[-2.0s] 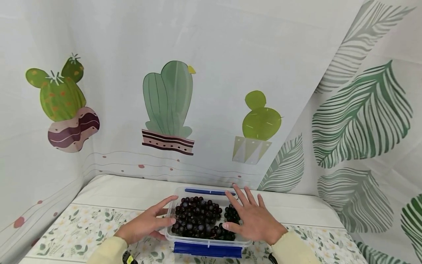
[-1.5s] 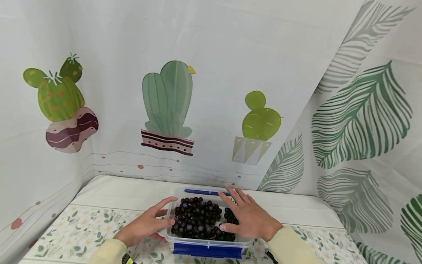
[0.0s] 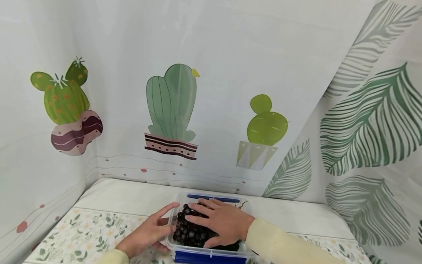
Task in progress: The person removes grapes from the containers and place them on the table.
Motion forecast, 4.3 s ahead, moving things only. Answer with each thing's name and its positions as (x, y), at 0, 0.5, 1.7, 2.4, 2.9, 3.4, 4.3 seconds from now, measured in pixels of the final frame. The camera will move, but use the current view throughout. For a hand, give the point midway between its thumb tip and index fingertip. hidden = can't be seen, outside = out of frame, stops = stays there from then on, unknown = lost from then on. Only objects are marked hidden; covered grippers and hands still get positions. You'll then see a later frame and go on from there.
small bunch of dark grapes: (194, 234) (194, 234) (185, 234) (183, 235) (183, 236) (181, 235) hidden
right hand: (195, 233) (191, 238) (186, 250) (183, 250) stops

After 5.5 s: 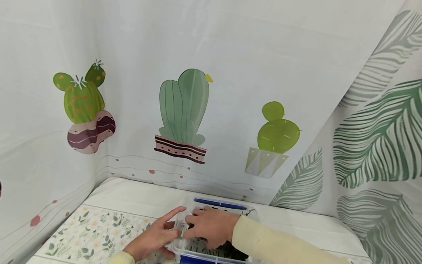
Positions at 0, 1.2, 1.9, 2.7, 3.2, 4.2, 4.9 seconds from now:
small bunch of dark grapes: hidden (194, 221) (193, 220) (193, 218) (193, 218) (193, 215) (192, 212)
right hand: (197, 244) (198, 236) (198, 235) (197, 235) (196, 235) (197, 232) (198, 229)

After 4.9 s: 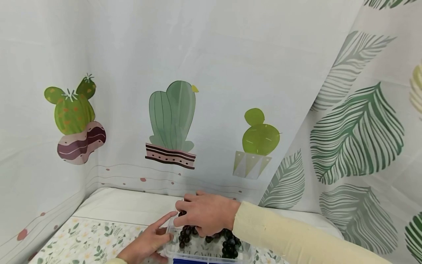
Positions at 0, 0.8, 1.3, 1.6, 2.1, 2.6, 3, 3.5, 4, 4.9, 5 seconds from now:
small bunch of dark grapes: (183, 213) (184, 209) (185, 206) (186, 205) (187, 201) (186, 198) (186, 195) (187, 193) (193, 190) (232, 217) (235, 217)
right hand: (189, 229) (189, 225) (188, 221) (190, 220) (192, 217) (192, 213) (193, 209) (193, 207) (199, 205) (213, 201) (215, 201)

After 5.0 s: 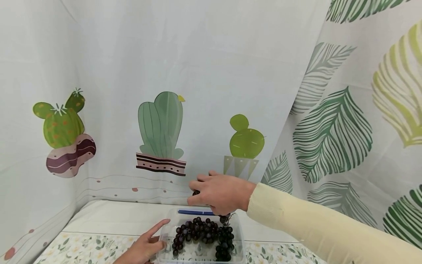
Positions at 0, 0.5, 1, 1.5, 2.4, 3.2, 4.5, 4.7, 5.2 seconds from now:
small bunch of dark grapes: (224, 218) (228, 217) (232, 215) (239, 214) (249, 214) (255, 214) (267, 214) (270, 214) (276, 215)
right hand: (204, 203) (209, 202) (213, 200) (221, 199) (230, 199) (238, 198) (248, 199) (251, 199) (258, 200)

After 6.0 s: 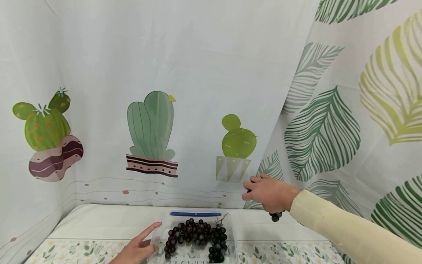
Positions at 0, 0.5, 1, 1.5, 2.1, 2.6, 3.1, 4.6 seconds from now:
small bunch of dark grapes: (276, 216) (280, 216) (285, 216) (288, 216) (291, 218) (293, 220) (293, 225) (291, 231)
right hand: (258, 201) (262, 201) (265, 201) (269, 203) (272, 204) (274, 206) (276, 209) (277, 217)

